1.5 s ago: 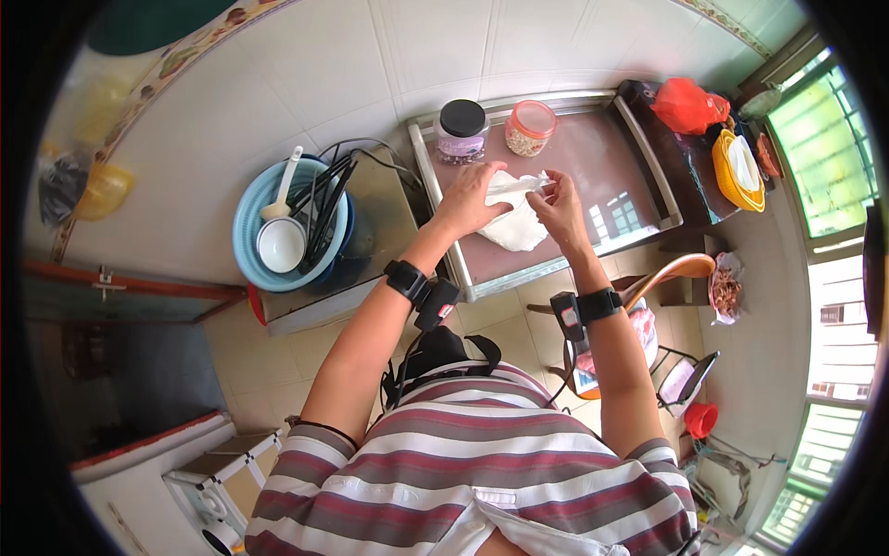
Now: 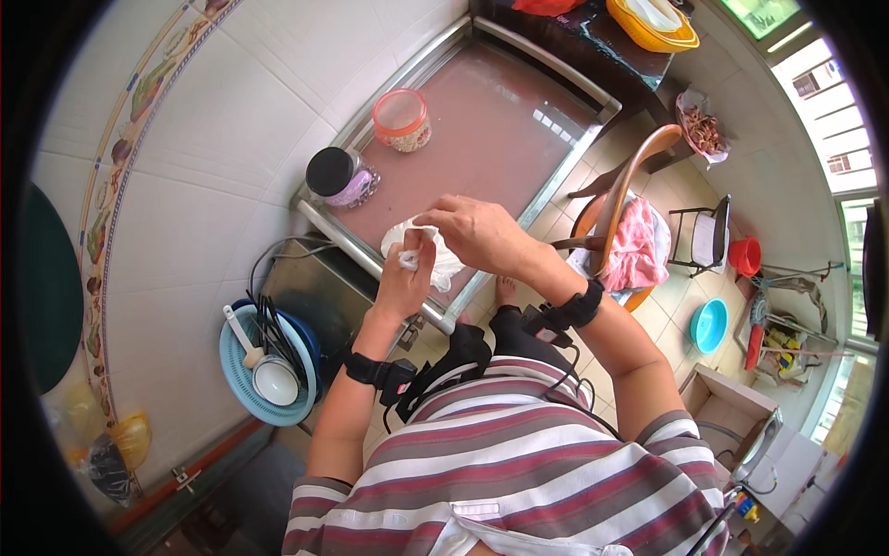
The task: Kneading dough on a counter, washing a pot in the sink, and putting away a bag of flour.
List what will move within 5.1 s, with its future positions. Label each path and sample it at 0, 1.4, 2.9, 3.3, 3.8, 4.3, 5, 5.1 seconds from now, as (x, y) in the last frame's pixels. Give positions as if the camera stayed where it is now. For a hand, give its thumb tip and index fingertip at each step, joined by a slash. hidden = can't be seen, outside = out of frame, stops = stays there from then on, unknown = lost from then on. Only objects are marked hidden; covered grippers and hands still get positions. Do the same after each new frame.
white plastic bag of flour: (421, 254) (429, 244) (436, 236) stops
left hand: (430, 242)/(427, 240) (427, 288)/(414, 290) (447, 236)/(411, 206) (440, 208)/(429, 203) (430, 226)/(435, 220) (418, 216)/(432, 222) (428, 231)/(426, 221) (425, 230)/(426, 222)
right hand: (437, 231)/(422, 215) (439, 265)/(439, 259) (468, 182)/(470, 174) (443, 196)/(430, 188) (485, 214)/(487, 212) (462, 186)/(466, 182) (425, 217)/(418, 215) (425, 219)/(417, 218)

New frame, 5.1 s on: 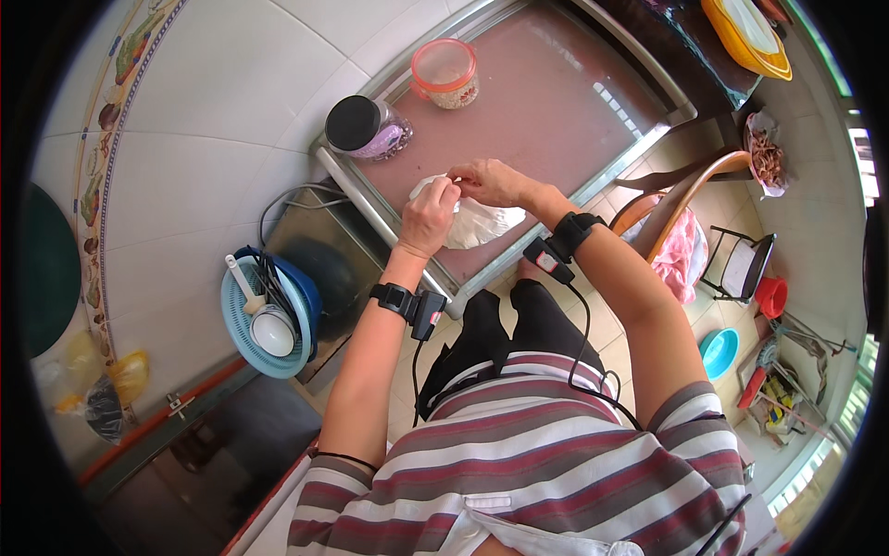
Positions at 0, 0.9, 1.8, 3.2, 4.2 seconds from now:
white plastic bag of flour: (471, 214) (475, 212) (479, 209) (385, 433) (422, 425)
left hand: (456, 200)/(458, 193) (454, 210)/(443, 209) (453, 218)/(463, 189) (386, 453)/(380, 447) (410, 449)/(400, 444)
right hand: (458, 188)/(449, 183) (465, 195)/(464, 186) (551, 202)/(546, 189) (446, 298)/(456, 277) (467, 360)/(467, 349)

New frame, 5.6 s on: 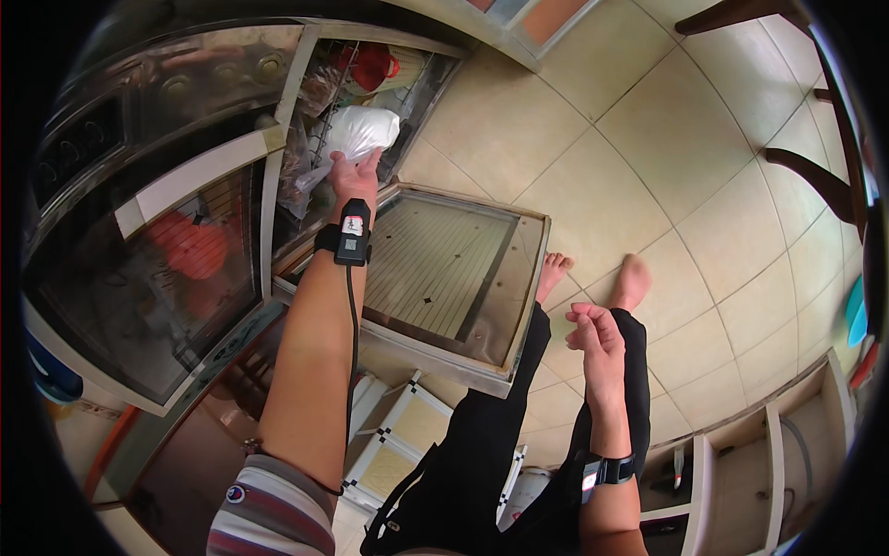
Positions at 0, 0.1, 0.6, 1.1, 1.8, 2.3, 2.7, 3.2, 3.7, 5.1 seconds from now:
white plastic bag of flour: (361, 133) (362, 123) (362, 113) (362, 113) hidden hidden hidden hidden hidden hidden
metal-framed glass cabinet door: (424, 278) (424, 278) (424, 278) (423, 251) (385, 139) (362, 181) (362, 181) hidden hidden hidden
left hand: (330, 150)/(346, 149) (327, 140)/(342, 140) (392, 175)/(426, 177) (493, 349)/(495, 331) (389, 82)/(362, 73) (372, 382)/(372, 371) (406, 251)/(413, 231) (543, 221)/(531, 205) (677, 451)/(681, 442) (509, 519)/(515, 511)
right hand: (584, 315)/(575, 307) (584, 314)/(575, 306) (587, 310)/(580, 301) (691, 360)/(691, 338) (692, 478)/(703, 464) (706, 477)/(703, 468) (664, 517)/(665, 507) (474, 488)/(473, 484) (379, 454)/(377, 445) (369, 484)/(359, 483)

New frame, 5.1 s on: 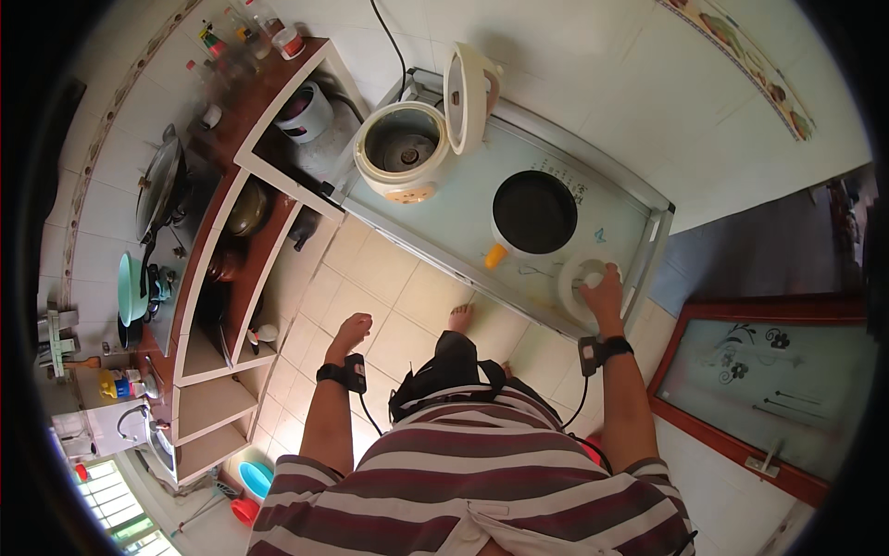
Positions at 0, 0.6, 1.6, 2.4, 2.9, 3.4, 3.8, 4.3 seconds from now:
round white-rimmed pot lid: (586, 289) (525, 207) (536, 205) stops
black rice cooker inner pot: (129, 332) (129, 332) (129, 332) (129, 332) (134, 327) (125, 340) (126, 391) (149, 447)
left hand: (369, 321)/(370, 320) (374, 296)/(375, 296) (315, 312)/(316, 309) (285, 489)/(291, 485) (297, 517)/(304, 514) (230, 505)/(235, 503) (159, 450)/(161, 440) (166, 453)/(163, 435)
right hand: (581, 284)/(601, 261) (536, 222)/(547, 182) (410, 264)/(403, 254) (185, 375)/(190, 372) (140, 317)/(152, 314) (137, 323)/(139, 325) (128, 367)/(132, 365) (157, 424)/(160, 423)

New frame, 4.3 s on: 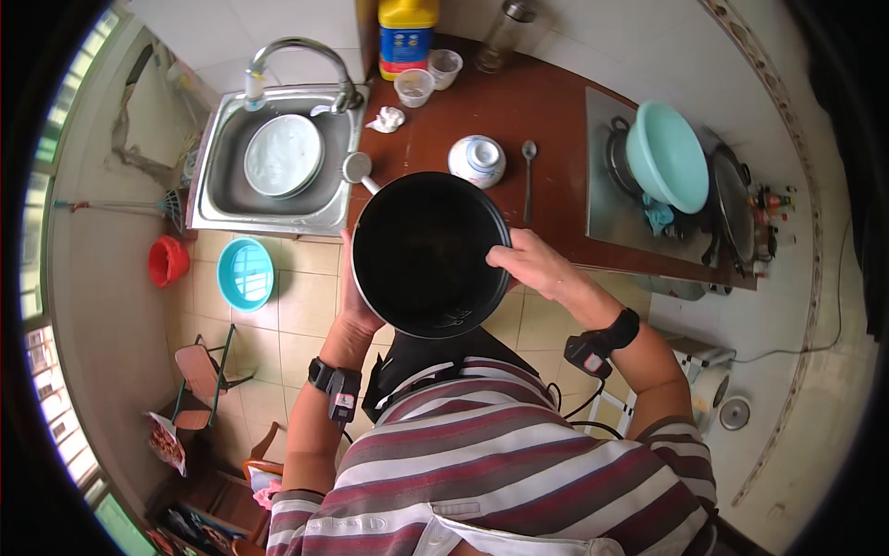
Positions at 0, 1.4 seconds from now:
black rice cooker inner pot: (431, 254) (736, 427)
left hand: (347, 232)/(408, 220) (725, 405)/(728, 398)
right hand: (501, 256)/(510, 267) (705, 439)/(702, 433)

